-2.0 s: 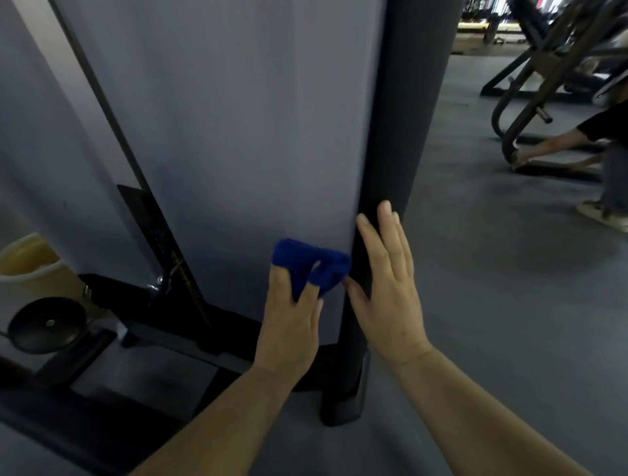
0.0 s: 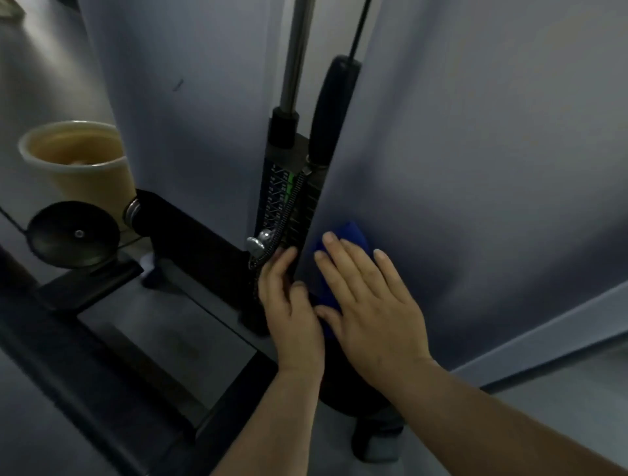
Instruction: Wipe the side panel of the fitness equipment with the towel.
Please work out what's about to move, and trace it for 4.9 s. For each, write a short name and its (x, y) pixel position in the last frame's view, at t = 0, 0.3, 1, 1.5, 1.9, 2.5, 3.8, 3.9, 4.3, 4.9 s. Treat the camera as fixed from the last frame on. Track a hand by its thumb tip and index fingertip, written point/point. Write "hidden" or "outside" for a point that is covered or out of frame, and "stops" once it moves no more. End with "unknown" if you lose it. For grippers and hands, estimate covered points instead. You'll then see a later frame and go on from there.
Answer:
blue towel: (341, 257) (373, 204) (313, 255) (332, 273) (308, 291) (296, 271) (289, 301) (299, 330) (292, 343) (300, 281)
right hand: (318, 300)/(325, 248) (387, 233)/(359, 181) (331, 289)/(295, 255) (340, 315)/(310, 280) (321, 330)/(290, 298) (301, 321)/(272, 285) (303, 347)/(274, 321) (315, 370)/(284, 343) (308, 378)/(280, 355) (303, 319)/(278, 291)

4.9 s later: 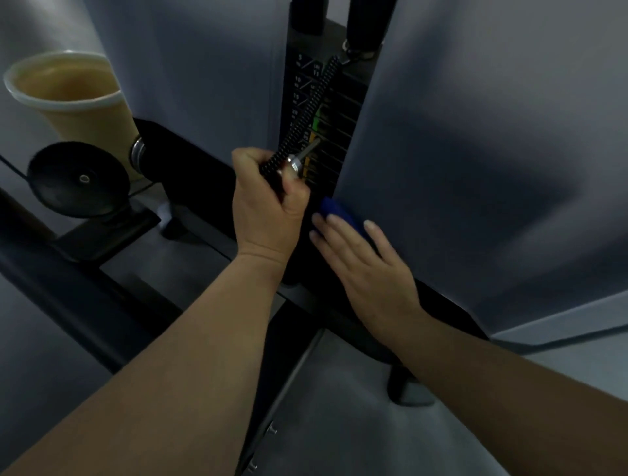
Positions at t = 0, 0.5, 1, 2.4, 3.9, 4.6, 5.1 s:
blue towel: (339, 218) (393, 265) (426, 323) (302, 322) outside outside outside
left hand: (290, 165)/(270, 162) (290, 163)/(270, 161) (292, 167)/(276, 162) (301, 174)/(282, 165) outside outside unknown
right hand: (344, 263)/(313, 230) (411, 303)/(382, 271) (447, 366)/(415, 329) (312, 326)/(287, 298) outside (233, 158)/(264, 197) (227, 163)/(259, 202)

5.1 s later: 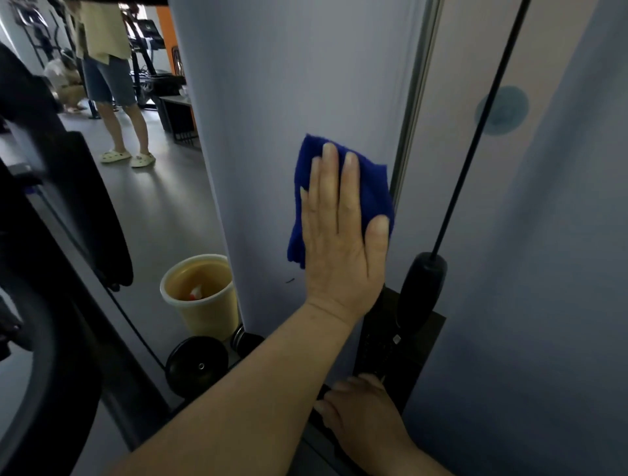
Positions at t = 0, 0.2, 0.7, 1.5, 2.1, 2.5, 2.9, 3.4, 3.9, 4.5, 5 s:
blue towel: (339, 201) (328, 247) (293, 255) (308, 298) (261, 231) (247, 222) (233, 207) (247, 196) (233, 218) (234, 261) (282, 294)
left hand: (369, 210)/(342, 161) (352, 252)/(324, 209) (290, 234)/(257, 223) (295, 282)/(268, 283) (258, 211)/(226, 199) (240, 201)/(207, 194) (229, 194)/(202, 185) (254, 190)/(226, 169) (221, 211)/(205, 206) (220, 258)/(215, 260) (263, 289)/(246, 295)
right hand: (321, 406)/(344, 438) (316, 392)/(348, 430) (318, 393)/(343, 422) (329, 398)/(340, 420) (319, 398)/(345, 431) (319, 397)/(342, 427) (319, 401)/(342, 428) (318, 391)/(343, 426) (310, 386)/(332, 406) (320, 390)/(345, 422) (322, 393)/(343, 424)

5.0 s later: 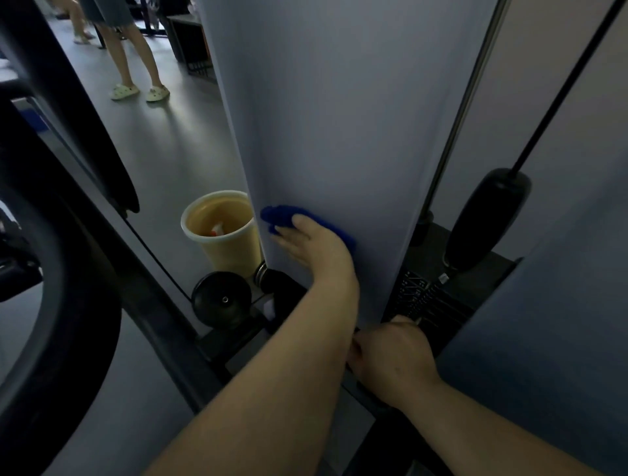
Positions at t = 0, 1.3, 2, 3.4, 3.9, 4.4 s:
blue towel: (306, 228) (344, 289) (360, 306) (269, 276) (298, 322) (322, 339)
left hand: (285, 220)/(266, 228) (335, 272)/(315, 274) (358, 299)/(351, 293) (275, 275)/(270, 283) (297, 299)/(305, 304) (312, 311)/(324, 313)
right hand: (350, 331)/(371, 363) (423, 162)/(455, 140) (417, 171)/(427, 170) (391, 271)/(413, 239) (390, 270)/(413, 235) (393, 266)/(416, 229)

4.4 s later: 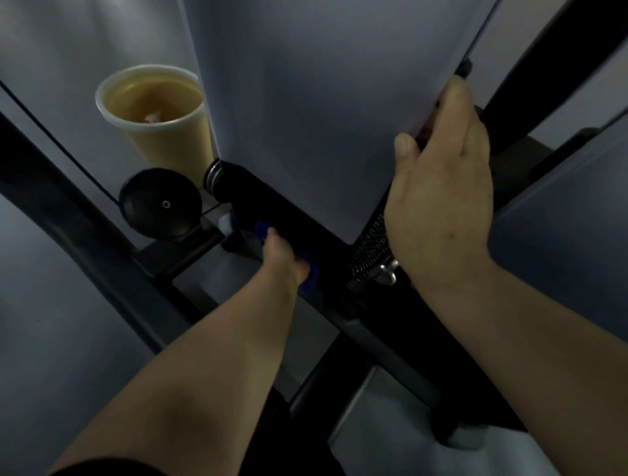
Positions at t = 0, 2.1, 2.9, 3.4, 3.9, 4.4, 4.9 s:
blue towel: (286, 255) hidden hidden hidden (388, 358) (427, 380) (438, 399)

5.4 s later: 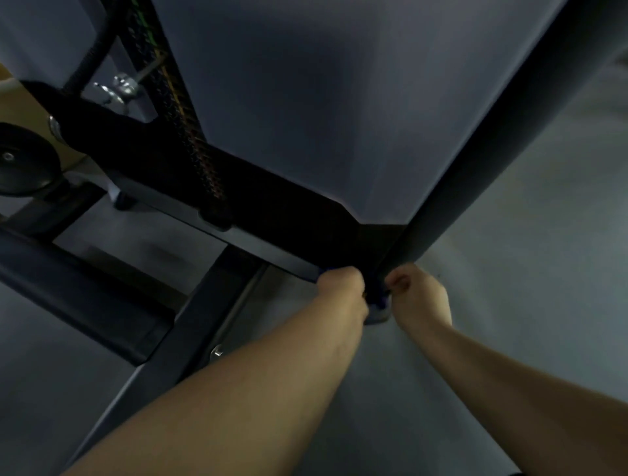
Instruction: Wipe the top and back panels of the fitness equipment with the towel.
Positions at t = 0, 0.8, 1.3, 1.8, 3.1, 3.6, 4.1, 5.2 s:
blue towel: (365, 292) (414, 259) (429, 237) (430, 232) (523, 133) outside outside hidden
left hand: (354, 274)/(357, 269) (405, 272)/(413, 268) (438, 218)/(487, 194) (417, 215)/(485, 197) (553, 85)/(616, 69) (545, 59)/outside unknown
right hand: (399, 288)/(386, 281) (418, 263)/(422, 258) (441, 211)/(420, 212) (445, 208)/(432, 208) (546, 99)/(531, 66) outside outside unknown

